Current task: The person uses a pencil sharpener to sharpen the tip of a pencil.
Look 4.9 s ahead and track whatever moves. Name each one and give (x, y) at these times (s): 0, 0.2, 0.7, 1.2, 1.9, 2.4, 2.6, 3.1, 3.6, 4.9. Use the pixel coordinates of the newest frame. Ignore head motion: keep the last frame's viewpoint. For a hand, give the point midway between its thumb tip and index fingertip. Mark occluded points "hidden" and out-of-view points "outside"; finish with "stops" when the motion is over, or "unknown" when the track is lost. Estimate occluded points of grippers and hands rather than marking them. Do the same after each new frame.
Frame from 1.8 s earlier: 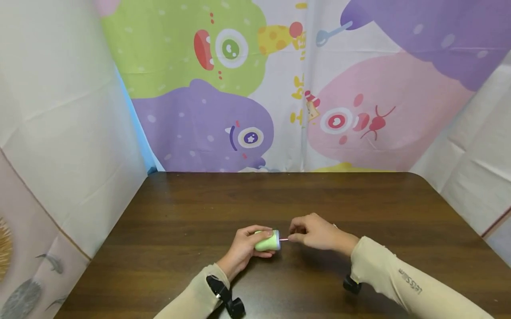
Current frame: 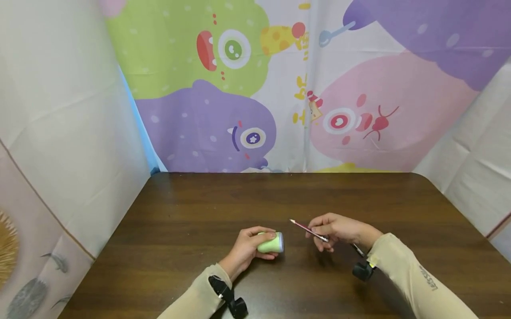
red pencil: (309, 230) (320, 217) (355, 204) (349, 213) stops
dark pencil: (357, 247) (357, 247) (357, 247) (357, 247) (357, 247) (357, 247) (357, 247) (350, 240) (329, 235) (292, 240)
right hand: (306, 232) (313, 217) (343, 204) (341, 212) (340, 213) (342, 228) (344, 237) (347, 243) (328, 235) (288, 238)

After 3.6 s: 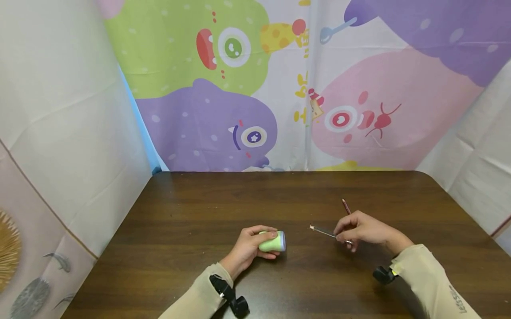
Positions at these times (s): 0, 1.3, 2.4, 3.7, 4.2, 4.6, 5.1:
dark pencil: (331, 235) (293, 239) (294, 240) (296, 238) (296, 233) (289, 232) (296, 238)
right hand: (330, 234) (289, 237) (294, 238) (290, 235) (286, 231) (285, 227) (288, 235)

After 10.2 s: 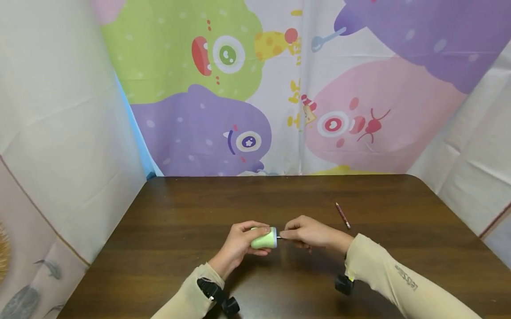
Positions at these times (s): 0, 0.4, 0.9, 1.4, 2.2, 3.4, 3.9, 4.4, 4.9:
green pencil sharpener: (264, 238) (260, 233) (260, 235) (257, 231) (258, 235) (258, 234) (257, 231) (256, 230) (261, 236)
left hand: (267, 226) (263, 220) (264, 223) (261, 218) (262, 223) (262, 223) (261, 219) (260, 217) (265, 224)
right hand: (280, 236) (280, 226) (282, 233) (278, 225) (279, 236) (282, 239) (280, 229) (277, 224) (282, 237)

